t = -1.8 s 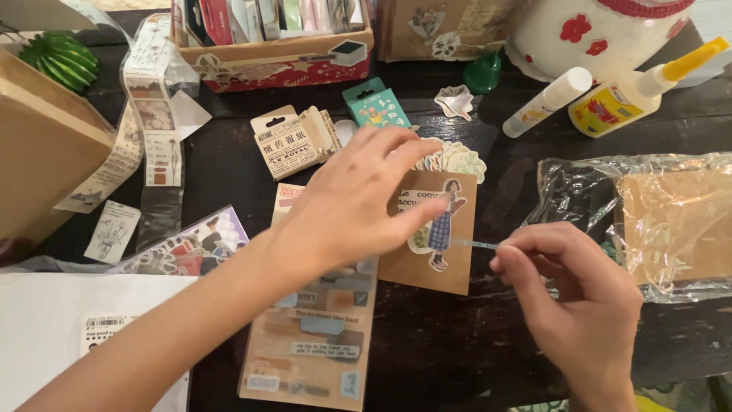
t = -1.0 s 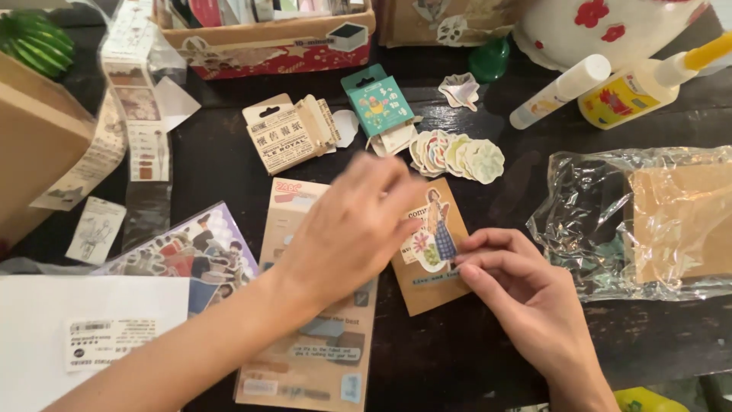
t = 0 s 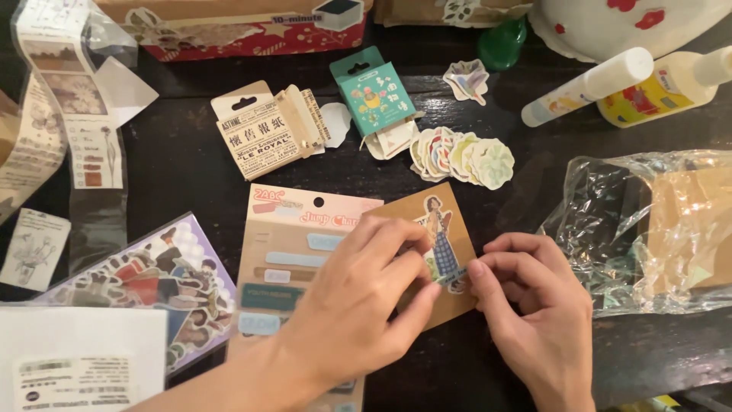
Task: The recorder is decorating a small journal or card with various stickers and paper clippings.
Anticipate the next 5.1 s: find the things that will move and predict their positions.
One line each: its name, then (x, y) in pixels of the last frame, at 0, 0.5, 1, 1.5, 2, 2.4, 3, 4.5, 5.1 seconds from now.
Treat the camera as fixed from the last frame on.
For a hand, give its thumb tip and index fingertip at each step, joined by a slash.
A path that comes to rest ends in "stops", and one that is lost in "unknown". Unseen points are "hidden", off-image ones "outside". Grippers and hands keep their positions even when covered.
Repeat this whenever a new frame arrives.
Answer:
thin blue text sticker strip: (453, 277) (453, 272) (454, 271) (454, 267) (463, 266) (451, 273) (451, 277) (447, 292) (438, 279)
left hand: (429, 291)/(417, 280) (431, 281)/(423, 270) (420, 314)/(430, 265) (416, 319)/(427, 279) (411, 311)/(414, 283) (415, 304)/(417, 283) (421, 307)/(404, 294) (417, 299)/(408, 285) (412, 287)/(400, 276)
right hand: (475, 268)/(476, 263) (477, 265)/(480, 264) (486, 260)/(485, 260) (484, 258)/(484, 260) (496, 261)/(492, 260) (479, 264)/(477, 261) (482, 273)/(480, 270) (471, 291)/(471, 286) (456, 269)/(466, 264)

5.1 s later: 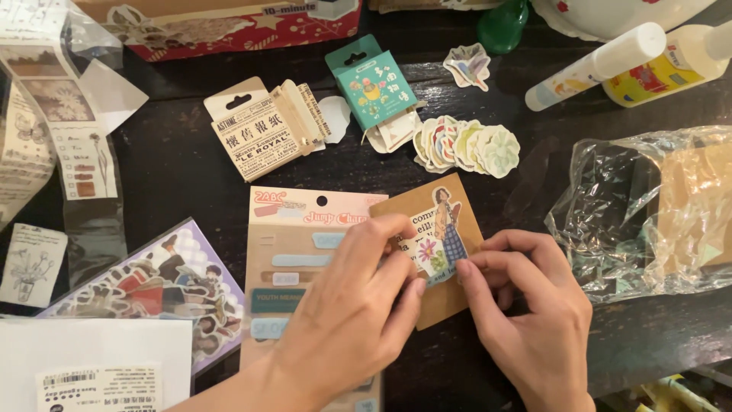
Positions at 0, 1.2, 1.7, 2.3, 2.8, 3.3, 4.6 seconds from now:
thin blue text sticker strip: (446, 276) (446, 277) (453, 271) (454, 263) (456, 260) (463, 268) (464, 264)
left hand: (420, 286)/(407, 275) (422, 283)/(408, 277) (430, 281)/(412, 278) (429, 277)/(411, 276) (435, 274)/(423, 268) (438, 273)/(427, 266) (436, 263)/(427, 260)
right hand: (465, 264)/(475, 258) (466, 265)/(476, 256) (477, 262)/(481, 255) (481, 258)/(483, 249) (495, 257)/(487, 249) (488, 256)/(484, 249) (491, 256)/(493, 255)

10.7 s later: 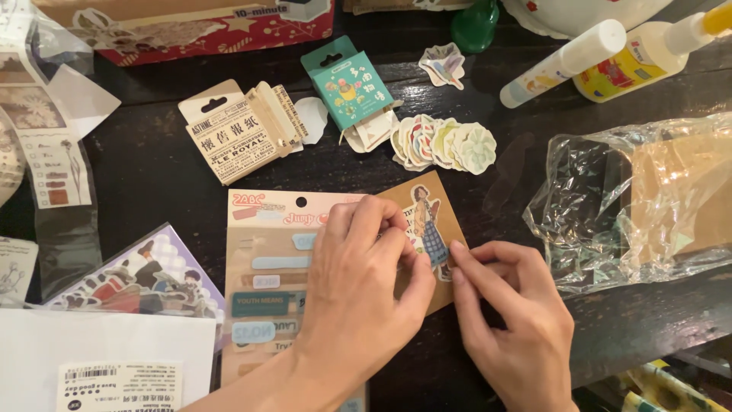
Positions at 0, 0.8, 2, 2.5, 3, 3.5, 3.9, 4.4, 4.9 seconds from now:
kraft card decorated with a woman sticker: (414, 246) (415, 246) (418, 253) (423, 256) (424, 257) (426, 258) (425, 259) (435, 252) (441, 96)
thin blue text sticker strip: (441, 256) (442, 255) (442, 256) (445, 260) (446, 262) (450, 259) (445, 264) (459, 265) (454, 139)
left hand: (422, 259)/(402, 257) (409, 248)/(404, 243) (405, 244)/(403, 248) (409, 308)/(413, 206) (408, 311)/(412, 198) (407, 309)/(414, 198) (408, 310)/(416, 198) (406, 300)/(416, 170) (402, 106)/outside
right hand: (458, 272)/(458, 242) (451, 283)/(449, 246) (464, 289)/(453, 253) (457, 291)/(467, 248) (470, 283)/(466, 249) (454, 295)/(449, 257) (467, 292)/(459, 256) (485, 284)/(495, 247) (455, 178)/(452, 131)

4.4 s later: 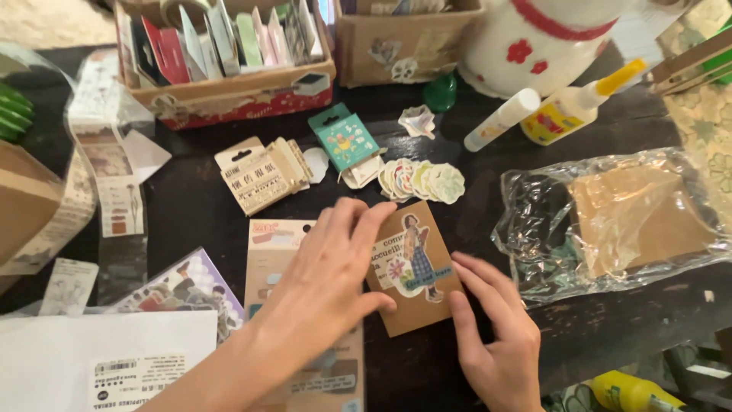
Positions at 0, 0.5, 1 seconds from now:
kraft card decorated with a woman sticker: (409, 269) (397, 155) (372, 145)
thin blue text sticker strip: (429, 278) (409, 182) (388, 166)
left hand: (389, 308)/(387, 206) (366, 162)/(359, 100) (347, 150)/(352, 146)
right hand: (453, 295)/(459, 264) (417, 210)/(413, 178) (372, 166)/(370, 149)

